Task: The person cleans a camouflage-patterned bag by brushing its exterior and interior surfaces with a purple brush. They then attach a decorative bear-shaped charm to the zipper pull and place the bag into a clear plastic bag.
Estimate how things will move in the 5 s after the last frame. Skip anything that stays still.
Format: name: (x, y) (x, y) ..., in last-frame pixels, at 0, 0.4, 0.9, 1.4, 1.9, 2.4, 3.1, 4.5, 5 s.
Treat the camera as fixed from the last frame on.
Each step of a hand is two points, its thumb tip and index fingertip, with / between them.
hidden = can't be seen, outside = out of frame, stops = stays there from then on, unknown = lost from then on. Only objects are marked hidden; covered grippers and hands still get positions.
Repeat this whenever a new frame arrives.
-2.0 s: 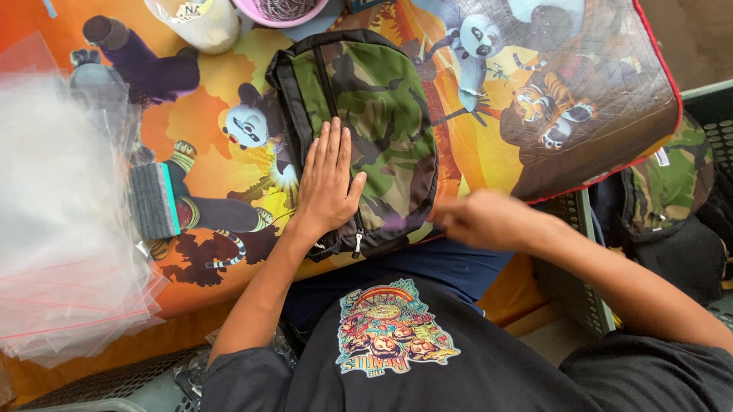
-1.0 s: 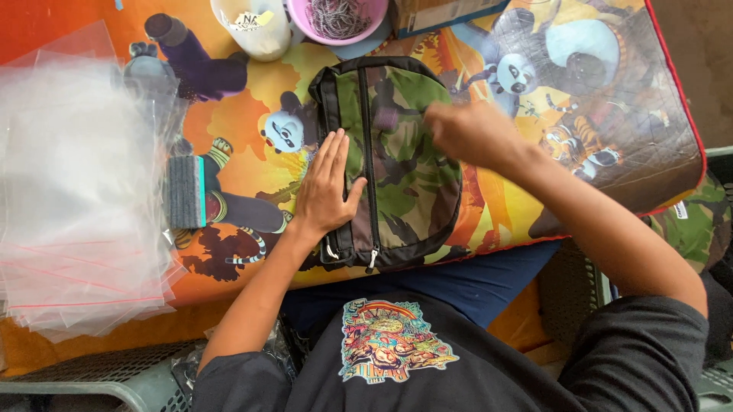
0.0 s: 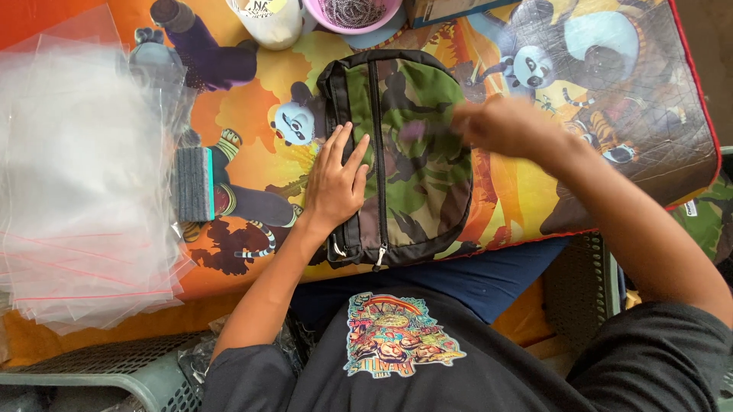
purple toothbrush: (447, 126) (424, 79) (486, 237) (482, 238) (510, 126) (524, 184) (475, 159) (502, 221) (453, 189)
left hand: (365, 166)/(368, 137) (364, 172)/(383, 146) (366, 168)/(382, 141) (367, 169)/(383, 143) (368, 169)/(382, 143) (420, 171)/(462, 147) (458, 164)/(470, 170) (455, 160)/(479, 139) (364, 174)/(382, 158)
right hand: (463, 133)/(451, 128) (441, 86)/(438, 93) (506, 242)/(496, 234) (503, 246)/(500, 238) (515, 148)/(511, 140) (536, 199)/(538, 189) (479, 171)/(473, 152) (515, 227)/(501, 216) (445, 206)/(466, 207)

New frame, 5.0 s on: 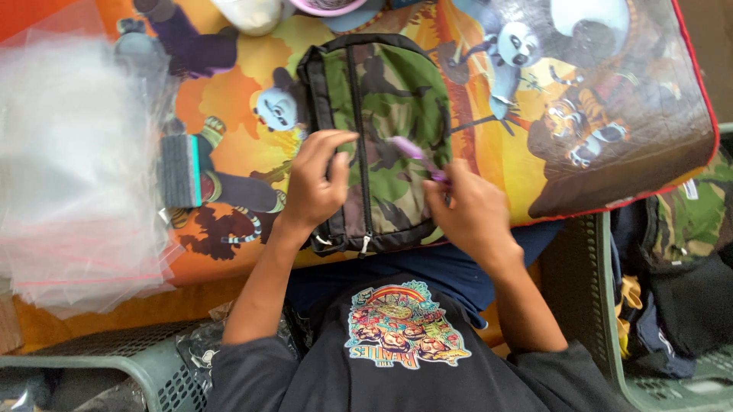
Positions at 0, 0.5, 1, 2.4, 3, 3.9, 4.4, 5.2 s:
camouflage zip bag: (378, 143) (372, 141) (337, 133) (351, 136) (357, 136) (357, 136) (357, 136) (359, 118)
purple toothbrush: (433, 169) (307, 130) (400, 44) (379, 165) (416, 195) (403, 139) (470, 190) (521, 116)
left hand: (341, 155)/(358, 138) (256, 216)/(268, 211) (245, 192)/(255, 183) (340, 165)/(350, 140) (341, 166)/(351, 139) (345, 165)/(352, 137) (368, 172)/(358, 136) (415, 191)/(449, 184)
right hand: (426, 187)/(446, 187) (326, 163)/(331, 144) (389, 105)/(401, 89) (374, 191)/(400, 168) (443, 200)/(427, 185) (422, 140)/(418, 134) (484, 203)/(483, 200) (489, 178)/(493, 168)

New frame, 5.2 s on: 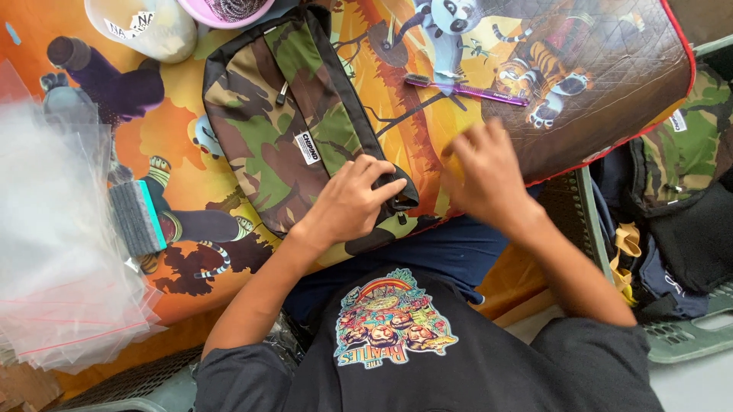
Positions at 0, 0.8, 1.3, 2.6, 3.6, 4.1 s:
left hand: (371, 194)/(404, 181) (360, 186)/(376, 194) (377, 206)/(385, 192) (399, 219)/(386, 170) (398, 208)/(393, 201) (402, 210)/(400, 199)
right hand: (446, 164)/(447, 154) (385, 204)/(386, 201) (407, 194)/(394, 195) (398, 191)/(404, 188) (409, 186)/(411, 177) (407, 163)/(411, 156)

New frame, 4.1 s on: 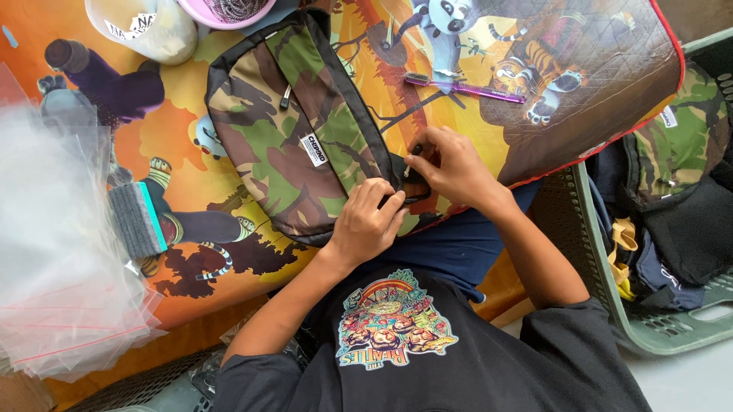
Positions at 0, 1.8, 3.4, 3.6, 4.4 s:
left hand: (404, 206)/(402, 195) outside (336, 58)/(345, 30) (333, 66)/(297, 14) (391, 199)/(405, 180)
right hand: (407, 160)/(412, 152) outside unknown

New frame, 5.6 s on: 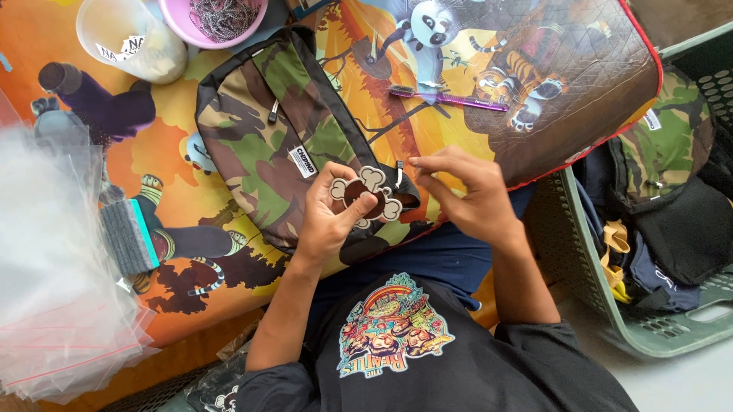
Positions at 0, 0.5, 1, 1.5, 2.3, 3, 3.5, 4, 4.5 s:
skull-and-crossbones charm tag with string: (365, 198) (373, 201) (373, 205) (368, 203) (344, 198) (352, 200) (358, 200) (348, 189) (350, 188)
left hand: (381, 196)/(363, 182) (390, 196)/(374, 187) (390, 199)/(375, 190) (372, 196)/(363, 190) (343, 193)/(346, 183) (370, 193)/(364, 193) (384, 195)/(385, 175) (392, 179)/(394, 179) (393, 180)/(397, 179)
right hand: (420, 176)/(412, 167) (396, 195)/(394, 193) (394, 194)/(391, 192) (403, 193)/(394, 183) (417, 171)/(414, 169) (390, 185)/(384, 169) (392, 183)/(389, 171) (406, 187)/(399, 176) (406, 193)/(403, 183)

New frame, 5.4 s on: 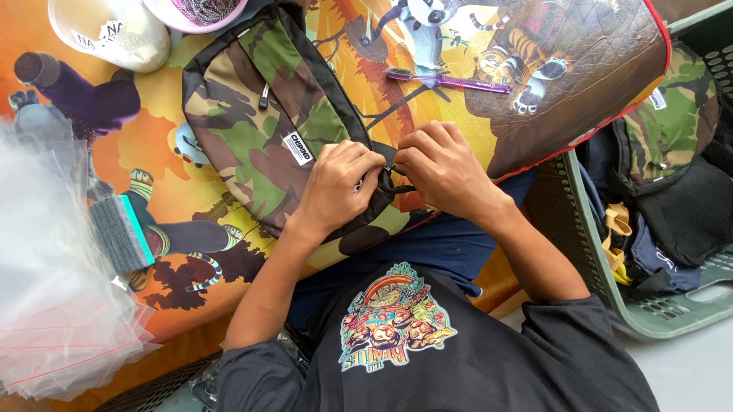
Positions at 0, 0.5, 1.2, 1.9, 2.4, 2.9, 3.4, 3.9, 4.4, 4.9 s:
left hand: (379, 166)/(384, 168) (380, 164)/(385, 166) (384, 169)/(379, 169) (387, 172)/(381, 174) (391, 176)/(384, 178) (376, 169)/(385, 162) (376, 198)/(377, 165) (371, 185)/(369, 184) (382, 181)/(374, 184) (377, 176)/(375, 173)
right hand: (398, 161)/(399, 162) (395, 158)/(397, 160) (394, 161)/(397, 162) (396, 161)/(396, 158) (401, 177)/(404, 172) (405, 177)/(410, 179) (402, 166)/(407, 173) (378, 183)/(378, 167) (380, 183)/(376, 163) (389, 166)/(389, 148)

